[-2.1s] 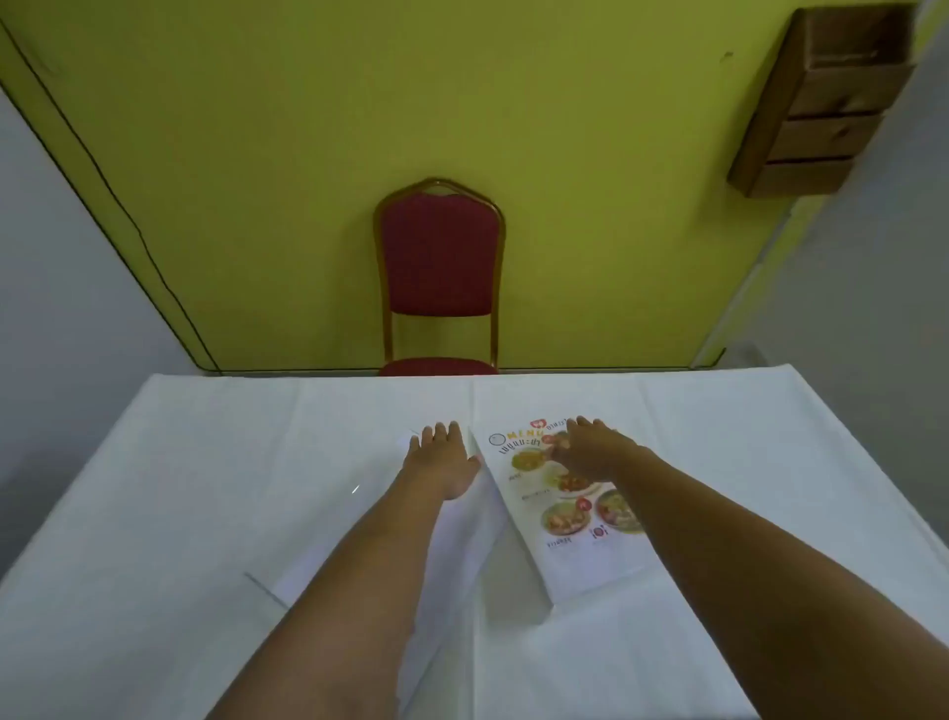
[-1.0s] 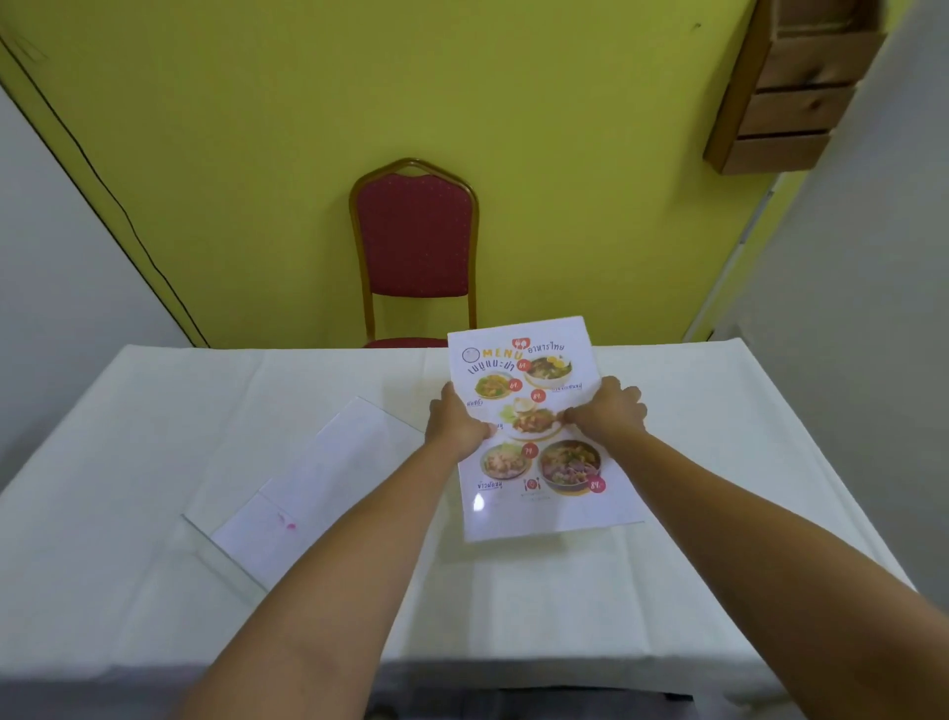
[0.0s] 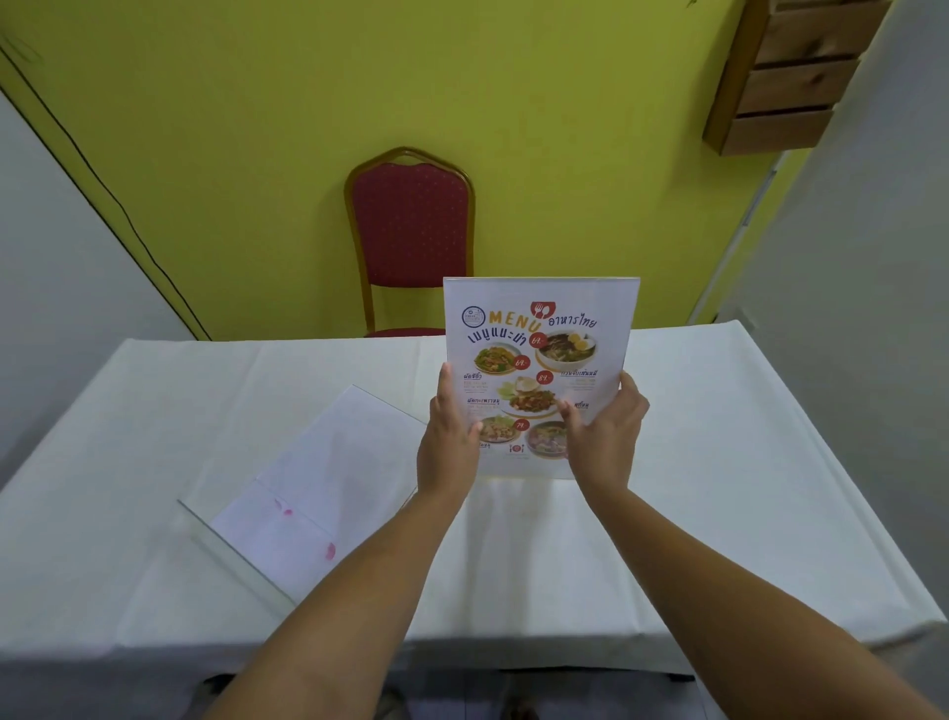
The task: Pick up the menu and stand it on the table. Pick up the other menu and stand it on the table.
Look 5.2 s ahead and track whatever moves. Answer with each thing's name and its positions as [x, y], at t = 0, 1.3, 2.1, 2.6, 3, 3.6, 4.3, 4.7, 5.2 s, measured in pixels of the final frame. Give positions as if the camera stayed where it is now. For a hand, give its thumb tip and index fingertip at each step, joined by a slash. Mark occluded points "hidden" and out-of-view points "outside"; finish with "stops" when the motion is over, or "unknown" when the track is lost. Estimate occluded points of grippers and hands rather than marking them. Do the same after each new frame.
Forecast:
Chinese food menu stand: [319, 493] [367, 493] [355, 437] [348, 388] [363, 389] [338, 385] [264, 373] [208, 370] [205, 388]
left hand: [477, 421]/[441, 364] [317, 510]/[274, 445] [286, 445]/[231, 382] [271, 404]/[218, 344] [294, 356]/[218, 297] [311, 316]/[296, 251] [174, 293]/[119, 224] [63, 303]/[56, 258] [13, 325]/[26, 313]
right hand: [561, 405]/[618, 376] [335, 533]/[413, 496] [319, 482]/[364, 439] [349, 434]/[365, 380] [363, 437]/[382, 388] [342, 433]/[354, 372] [212, 433]/[207, 374] [106, 445]/[140, 378] [133, 395]/[230, 345]

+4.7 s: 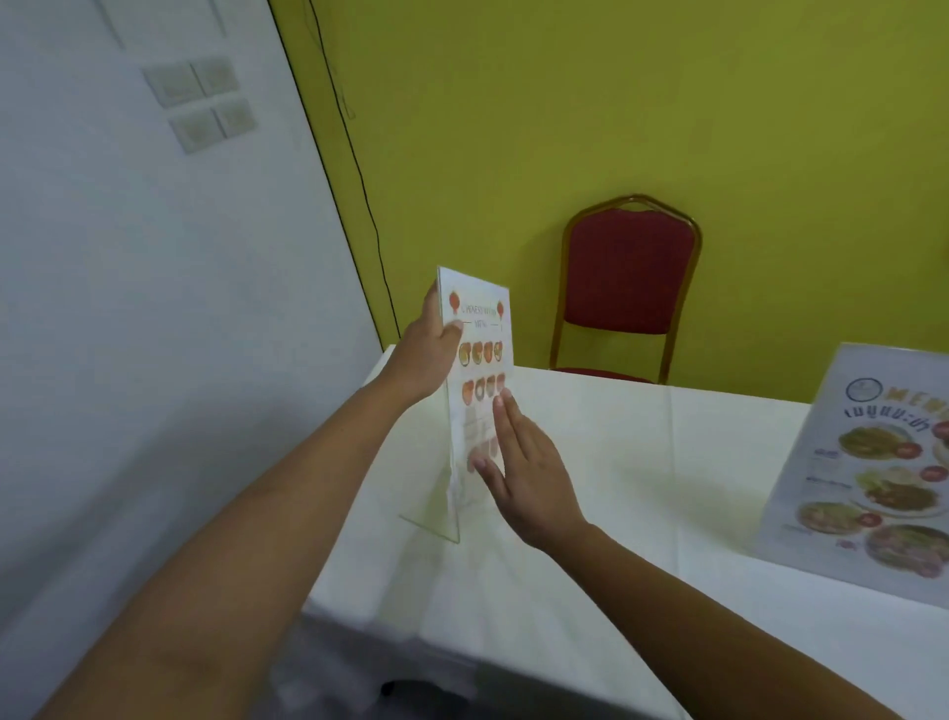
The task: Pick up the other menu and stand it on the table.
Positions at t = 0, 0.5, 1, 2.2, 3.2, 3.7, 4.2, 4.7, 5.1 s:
Chinese food menu stand: [479, 389] [460, 403] [472, 395] [612, 425] [572, 388] [447, 329] [418, 334] [413, 335] [402, 339]
left hand: [458, 319]/[452, 280] [419, 332]/[417, 323] [414, 327]/[419, 317] [587, 475]/[519, 420] [532, 442]/[502, 395] [408, 369]/[383, 348] [386, 370]/[361, 354] [383, 379]/[342, 358] [428, 441]/[392, 421]
right hand: [477, 452]/[499, 394] [464, 405]/[525, 371] [478, 406]/[521, 381] [625, 481]/[703, 438] [587, 439]/[644, 396] [453, 364]/[496, 330] [430, 361]/[463, 334] [440, 368]/[473, 344] [507, 416]/[544, 390]

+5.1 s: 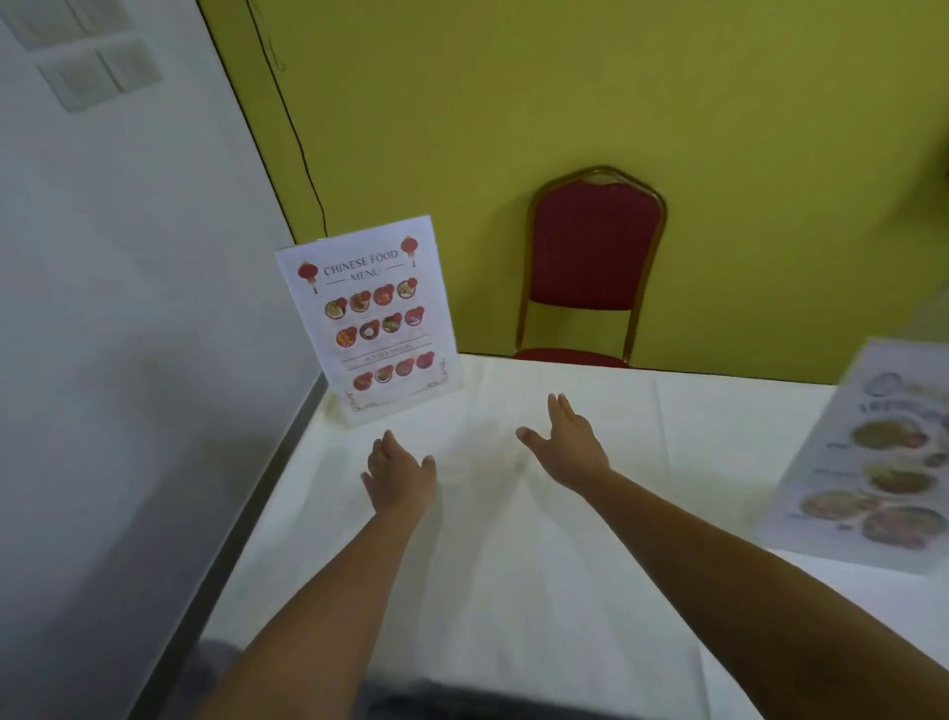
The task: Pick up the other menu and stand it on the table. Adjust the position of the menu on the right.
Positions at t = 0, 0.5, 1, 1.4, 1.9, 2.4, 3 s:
Thai food menu stand: [884, 460] [884, 460] [884, 460] [917, 466] outside outside outside
left hand: [428, 456]/[384, 433] [657, 539]/[607, 495] [872, 544]/[790, 463] [838, 516]/[815, 435] outside outside outside
right hand: [519, 426]/[555, 393] [768, 563]/[809, 525] outside [939, 523]/outside outside outside outside

